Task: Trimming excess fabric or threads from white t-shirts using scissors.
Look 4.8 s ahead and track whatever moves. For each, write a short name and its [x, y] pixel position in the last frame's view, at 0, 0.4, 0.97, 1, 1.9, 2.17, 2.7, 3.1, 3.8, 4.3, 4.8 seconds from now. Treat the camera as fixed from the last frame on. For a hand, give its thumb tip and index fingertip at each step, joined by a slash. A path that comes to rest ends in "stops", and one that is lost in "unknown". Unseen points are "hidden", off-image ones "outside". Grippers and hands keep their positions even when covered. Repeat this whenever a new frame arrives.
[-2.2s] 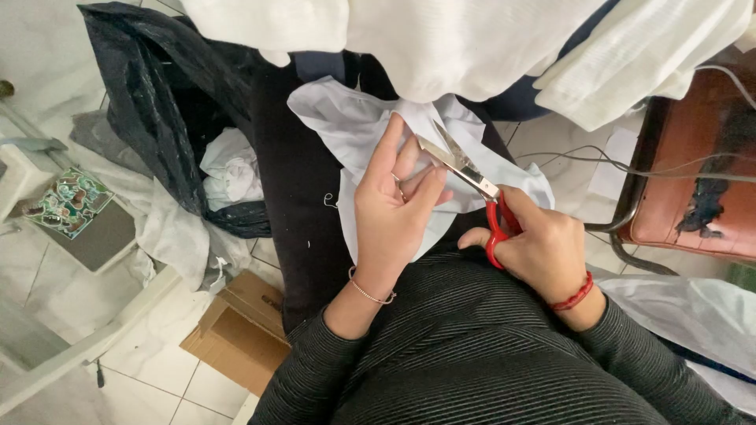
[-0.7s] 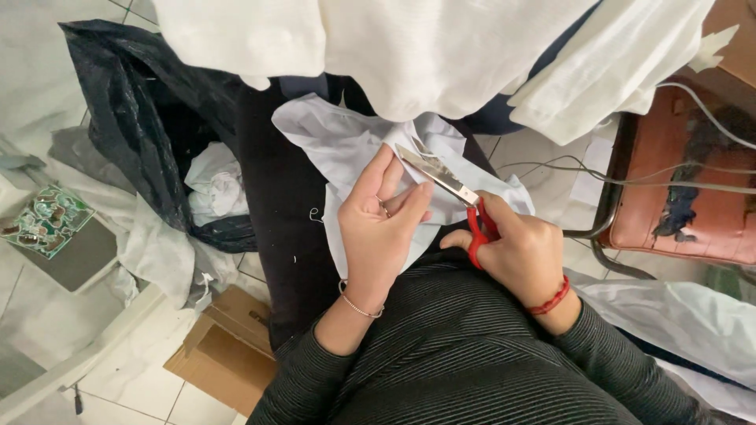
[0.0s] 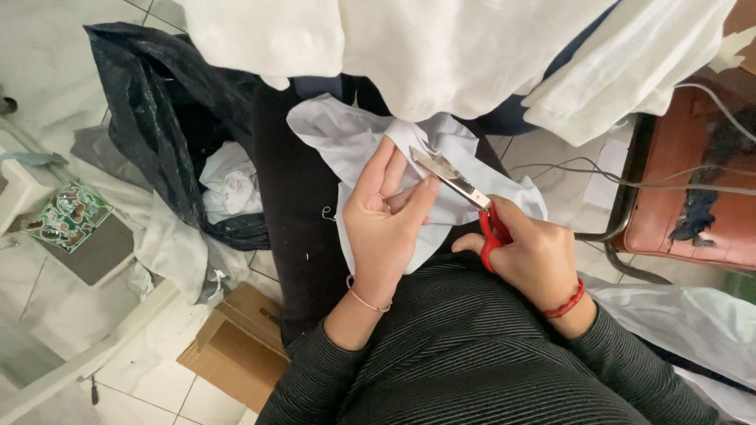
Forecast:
red-handled scissors: [475, 198] [475, 193] [475, 197] [475, 195] [472, 191] [472, 192] [470, 189] [479, 188] [707, 200] outside outside
white t-shirt with yellow print: [437, 189] [439, 187] [439, 193] [438, 193] [440, 197] [441, 197] [438, 195] [437, 187] [404, 191] [444, 226] [444, 233]
left hand: [431, 180]/[387, 129] [437, 178]/[398, 131] [427, 178]/[373, 121] [428, 180]/[375, 124] [428, 181]/[382, 127] [429, 172]/[390, 127] [428, 178]/[372, 131] [423, 174]/[371, 128] [336, 124]/[310, 98] [412, 236]/[434, 236] [407, 281]/[409, 298]
right hand: [453, 240]/[486, 202] [452, 232]/[482, 198] [453, 241]/[485, 200] [452, 240]/[484, 199] [448, 236]/[482, 194] [447, 233]/[478, 196] [444, 234]/[481, 192] [455, 228]/[483, 197] [606, 249]/[643, 216] outside outside

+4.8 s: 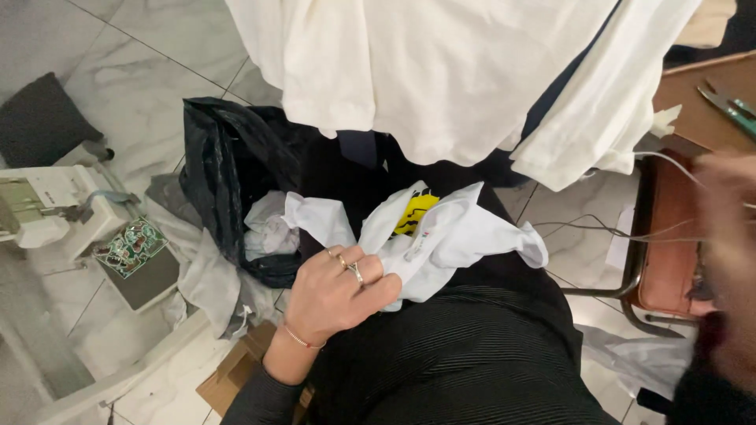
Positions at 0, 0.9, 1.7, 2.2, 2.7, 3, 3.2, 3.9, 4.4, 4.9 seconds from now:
white t-shirt with yellow print: [425, 242] [365, 193] [442, 7] [533, 119] stops
white smiley t-shirt: [269, 227] [269, 227] [269, 227] [269, 227] [269, 227] [213, 257] [222, 254] [125, 225] [394, 268] [394, 326]
left hand: [387, 268]/[385, 278] [211, 200]/[218, 179] outside [272, 266]/[271, 260] [303, 307]/[295, 298] [283, 280]/[278, 266] [279, 276]/[284, 275] [239, 283]/[232, 272] [482, 374]/[470, 282] [376, 286]/[362, 293]
right hand: [711, 172]/[701, 167] [563, 155]/[544, 128] [498, 13]/outside [407, 316]/[393, 301] [314, 281]/[302, 264] [390, 292]/[371, 273] [393, 284]/[372, 264] [281, 217]/[289, 217] [473, 233]/[473, 215] [506, 268]/[508, 256]

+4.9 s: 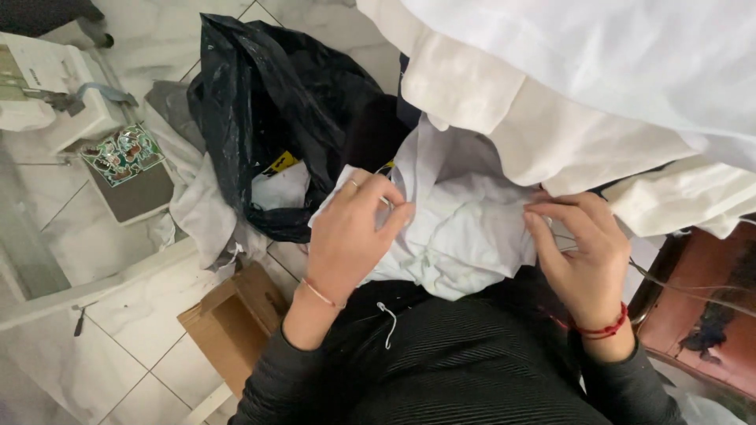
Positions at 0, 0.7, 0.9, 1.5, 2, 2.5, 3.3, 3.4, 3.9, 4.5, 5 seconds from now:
white smiley t-shirt: [443, 224] [422, 217] [438, 219] [430, 225] [430, 225] [423, 224] [273, 187] [247, 177] [358, 203] [361, 186] [365, 188]
left hand: [407, 208]/[393, 210] [400, 185]/[404, 173] [397, 195]/[404, 168] [262, 150]/[263, 151] [316, 140]/[314, 146] [410, 172]/[387, 169] [233, 222]/[217, 130] [348, 210]/[284, 153] [408, 278]/[425, 252] [411, 267]/[434, 235] [420, 264]/[440, 233]
right hand: [527, 220]/[533, 209] [432, 202]/[430, 200] [523, 236]/[520, 224] [559, 282]/[570, 257] [541, 278]/[546, 253] [475, 239]/[463, 210] [577, 297]/[576, 285] [556, 315]/[550, 308] [437, 301]/[455, 303] [425, 270]/[432, 272] [427, 270]/[438, 269]

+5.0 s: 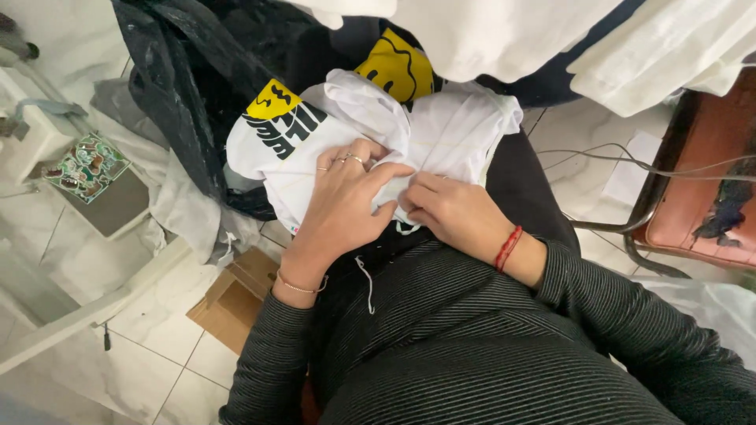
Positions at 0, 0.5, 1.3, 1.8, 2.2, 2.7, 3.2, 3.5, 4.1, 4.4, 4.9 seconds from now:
white smiley t-shirt: [313, 142] [311, 142] [311, 146] [313, 144] [313, 142] [313, 142] [314, 142] [317, 147] [393, 191] [433, 214] [449, 202]
left hand: [397, 209]/[409, 170] [394, 198]/[404, 170] [409, 219]/[396, 209] [414, 217]/[398, 207] [415, 217]/[397, 206] [415, 218]/[397, 206] [414, 214]/[397, 203] [411, 212]/[395, 203] unknown
right hand: [408, 213]/[419, 209] [408, 212]/[416, 211] [417, 213]/[425, 215] [408, 215]/[415, 216] [407, 211]/[415, 214] [409, 211]/[416, 215] [406, 207]/[415, 211] [432, 213]/[438, 227] outside outside [505, 173]/[528, 175]

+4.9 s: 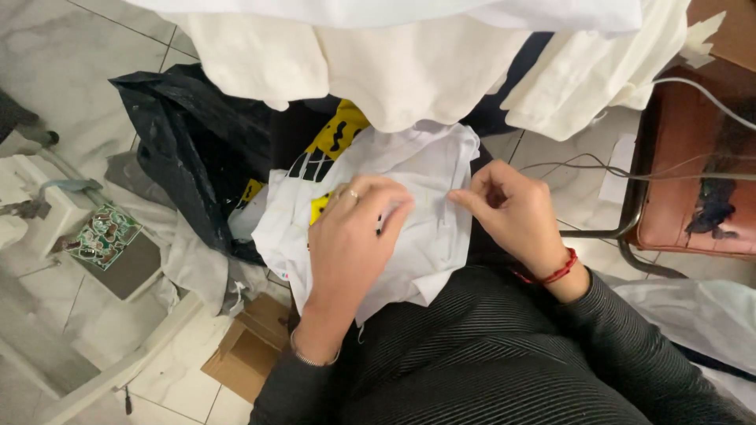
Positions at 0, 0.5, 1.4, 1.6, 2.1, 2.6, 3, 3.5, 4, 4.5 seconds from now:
white smiley t-shirt: [396, 224] [386, 221] [387, 221] [388, 220] [387, 226] [394, 216] [382, 205] [393, 200] [404, 204] [401, 212]
left hand: [416, 203]/[403, 192] [413, 135]/[396, 150] [420, 137]/[393, 163] [420, 138]/[392, 165] [417, 137]/[395, 162] [417, 146]/[392, 149] [420, 199]/[385, 159] [423, 204]/[391, 168] [438, 206]/[416, 157] [431, 219]/[413, 176]
right hand: [452, 192]/[473, 192] [417, 157]/[421, 148] [424, 155]/[427, 153] [426, 153]/[428, 155] [424, 157]/[429, 165] [428, 170]/[424, 173] [432, 190]/[430, 173] [468, 170]/[470, 160] [452, 205]/[456, 175] [506, 169]/[504, 164]

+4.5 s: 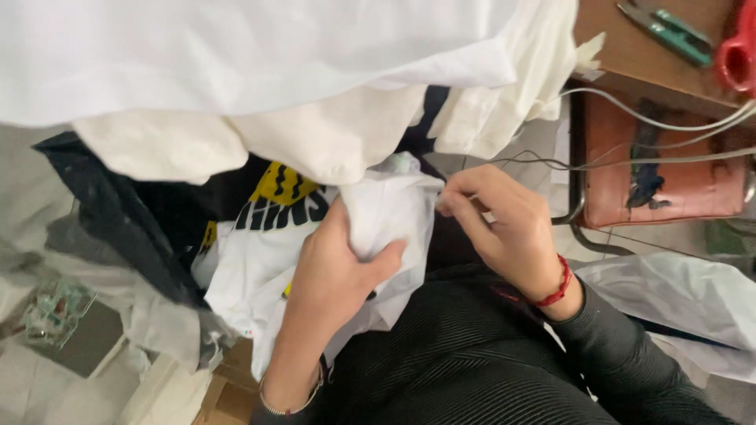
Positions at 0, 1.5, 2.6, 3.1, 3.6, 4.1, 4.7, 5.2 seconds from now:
white smiley t-shirt: [366, 248] [325, 304] [315, 235] [328, 260] [321, 232] [321, 239] [332, 233] [340, 243]
left hand: [397, 252]/[374, 208] [126, 305]/[108, 259] [357, 307]/[351, 283] [250, 355]/[246, 375] [303, 287]/[299, 279] [285, 276]/[293, 261] [181, 303]/[201, 282] [172, 307]/[201, 292]
right hand: [463, 192]/[460, 187] [526, 169]/[519, 160] [429, 279]/[429, 266] [535, 208]/[541, 219] [404, 252]/[405, 245] [394, 222]/[393, 227] [492, 183]/[479, 179] [524, 202]/[493, 208]

